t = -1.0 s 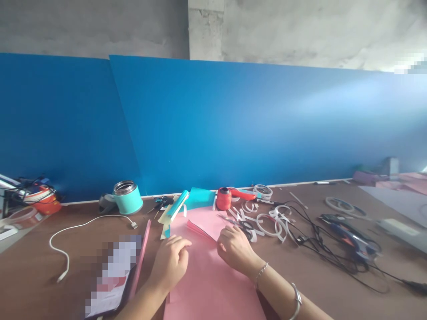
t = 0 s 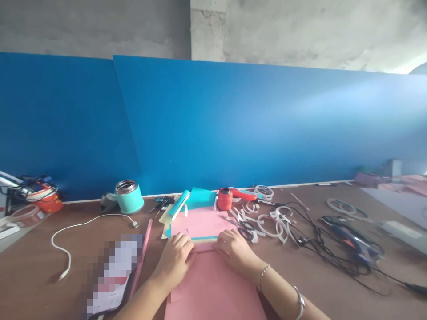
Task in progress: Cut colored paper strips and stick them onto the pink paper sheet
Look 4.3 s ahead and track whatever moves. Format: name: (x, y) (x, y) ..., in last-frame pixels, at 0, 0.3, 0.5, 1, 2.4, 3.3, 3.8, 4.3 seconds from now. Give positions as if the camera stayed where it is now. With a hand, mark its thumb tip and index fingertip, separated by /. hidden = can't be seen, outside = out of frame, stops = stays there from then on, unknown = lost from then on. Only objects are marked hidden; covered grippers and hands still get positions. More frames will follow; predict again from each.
folded pink paper strip: (204, 244) (205, 243) (205, 243) (204, 243) (205, 241) (192, 235) (173, 226) (205, 246)
left hand: (191, 251)/(193, 256) (190, 249)/(192, 255) (188, 246)/(188, 253) (188, 242)/(183, 250) (192, 246)/(200, 248) (201, 244)/(200, 253) (179, 228)/(184, 228) (190, 247)/(201, 236)
right hand: (219, 246)/(217, 253) (221, 245)/(222, 251) (222, 242)/(224, 249) (224, 238)/(228, 244) (220, 248)/(212, 250) (213, 247)/(212, 254) (214, 255)/(214, 258) (214, 248)/(213, 250)

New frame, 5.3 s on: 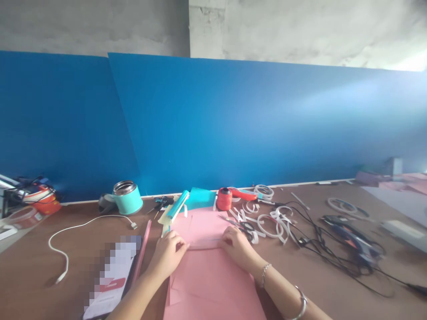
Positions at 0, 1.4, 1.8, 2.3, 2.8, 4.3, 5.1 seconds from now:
folded pink paper strip: (204, 244) (203, 242) (204, 244) (202, 244) (204, 243) (201, 244) (183, 240)
left hand: (186, 243)/(184, 250) (183, 241)/(180, 248) (192, 246)/(196, 251) (176, 247)/(182, 258) (173, 247)/(183, 258) (170, 243)/(181, 248) (185, 244)/(190, 229)
right hand: (222, 240)/(225, 249) (223, 239)/(226, 244) (214, 245)/(207, 246) (224, 247)/(221, 249) (228, 245)/(226, 249) (228, 245)/(227, 252) (215, 259)/(204, 254)

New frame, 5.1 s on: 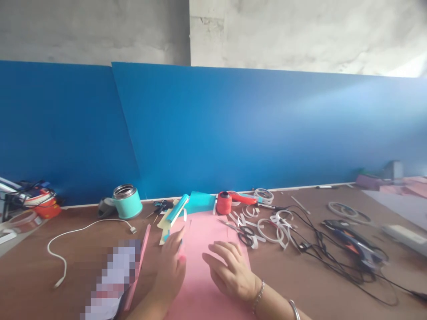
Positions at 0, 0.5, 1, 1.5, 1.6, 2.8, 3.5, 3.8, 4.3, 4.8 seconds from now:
folded pink paper strip: (183, 244) (204, 250) stops
left hand: (185, 248)/(190, 233) (188, 253)/(196, 253) (191, 250)/(192, 257) (193, 251)/(193, 260) (195, 252)/(195, 261) (187, 245)/(188, 249) (187, 251)/(186, 258) (186, 246)/(185, 254) (184, 247)/(184, 254) (196, 252)/(207, 250)
right hand: (215, 264)/(204, 259) (217, 248)/(216, 253) (222, 250)/(218, 253) (213, 252)/(209, 257) (212, 251)/(210, 257) (218, 244)/(226, 249) (223, 248)/(226, 255) (223, 247)/(230, 253) (223, 246)/(231, 250) (220, 249)/(212, 247)

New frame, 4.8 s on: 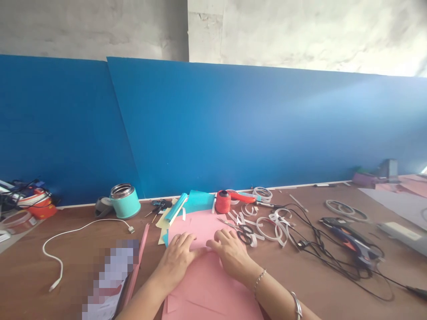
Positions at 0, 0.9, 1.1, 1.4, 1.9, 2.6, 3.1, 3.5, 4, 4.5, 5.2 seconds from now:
folded pink paper strip: (202, 250) (202, 251) (203, 251) (202, 227) (194, 248) (196, 244) (199, 238) (213, 218) stops
small pink paper sheet: (199, 269) (199, 269) (199, 269) (199, 269) (199, 269) (199, 269) (199, 269) (197, 254) (196, 247) (198, 253) (199, 262)
left hand: (194, 251)/(205, 249) (170, 252)/(186, 259) (168, 253)/(181, 261) (177, 244)/(186, 242) (195, 243)/(195, 252) (182, 232)/(185, 238) (179, 233)/(183, 234) (204, 312)/(210, 259) (202, 280)/(201, 288) (176, 238)/(181, 230) (157, 230)/(147, 219)
right hand: (218, 248)/(210, 246) (229, 252)/(225, 256) (228, 250)/(227, 258) (226, 241)/(219, 243) (210, 260)/(204, 248) (210, 249)/(210, 259) (220, 237)/(218, 244) (230, 228)/(224, 231) (230, 238)/(220, 225) (225, 253)/(210, 255) (226, 247)/(209, 244)

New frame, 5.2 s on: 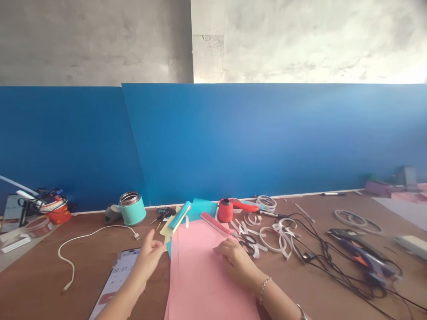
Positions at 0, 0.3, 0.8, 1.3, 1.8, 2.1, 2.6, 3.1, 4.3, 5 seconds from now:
yellow paper piece: (171, 225) (171, 225) (176, 223) (182, 207) (203, 250) (202, 250) (201, 250) (191, 228) (191, 219) (193, 221)
black-handled scissors: (246, 242) (246, 242) (246, 242) (246, 242) (246, 242) (238, 236) (241, 239) (232, 234) (216, 256) (218, 256)
left hand: (161, 238)/(152, 227) (156, 228)/(140, 220) (176, 230)/(171, 225) (174, 228)/(174, 230) (187, 264)/(190, 266) (189, 262)/(188, 270) (182, 252)/(187, 252) (188, 247)/(188, 248) (192, 232)/(195, 233) (193, 234)/(196, 232)
right hand: (229, 258)/(211, 254) (225, 254)/(216, 257) (227, 256)/(215, 258) (227, 252)/(216, 245) (226, 257)/(220, 262) (240, 246)/(232, 242) (251, 245)/(242, 237) (229, 241)/(229, 232) (210, 263)/(211, 261) (210, 260)/(211, 258)

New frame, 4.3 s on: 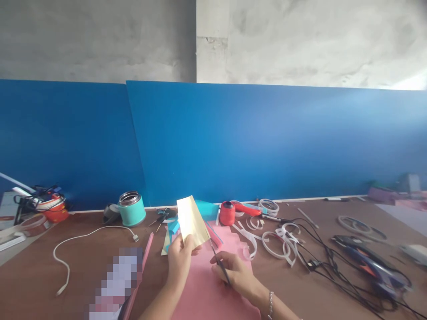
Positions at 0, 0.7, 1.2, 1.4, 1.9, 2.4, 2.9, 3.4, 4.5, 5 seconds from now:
yellow paper piece: (192, 221) (195, 223) (189, 221) (189, 221) (189, 220) (189, 220) (206, 230) (183, 218) (195, 222) (187, 222)
black-handled scissors: (218, 260) (219, 261) (224, 252) (224, 249) (221, 257) (220, 259) (222, 259) (220, 255) (219, 261) (220, 256)
left hand: (192, 235)/(195, 236) (194, 237)/(197, 235) (189, 234)/(191, 231) (190, 234)/(191, 230) (191, 234)/(192, 232) (192, 234)/(193, 232) (210, 242)/(215, 248) (188, 231)/(187, 232) (196, 235)/(197, 237) (195, 234)/(194, 232)
right hand: (211, 268)/(212, 265) (211, 264)/(212, 263) (218, 252)/(215, 255) (221, 248)/(216, 255) (213, 262)/(213, 259) (212, 267)/(211, 263) (227, 254)/(217, 268) (220, 259)/(210, 265) (212, 266)/(210, 261) (218, 259)/(210, 261)

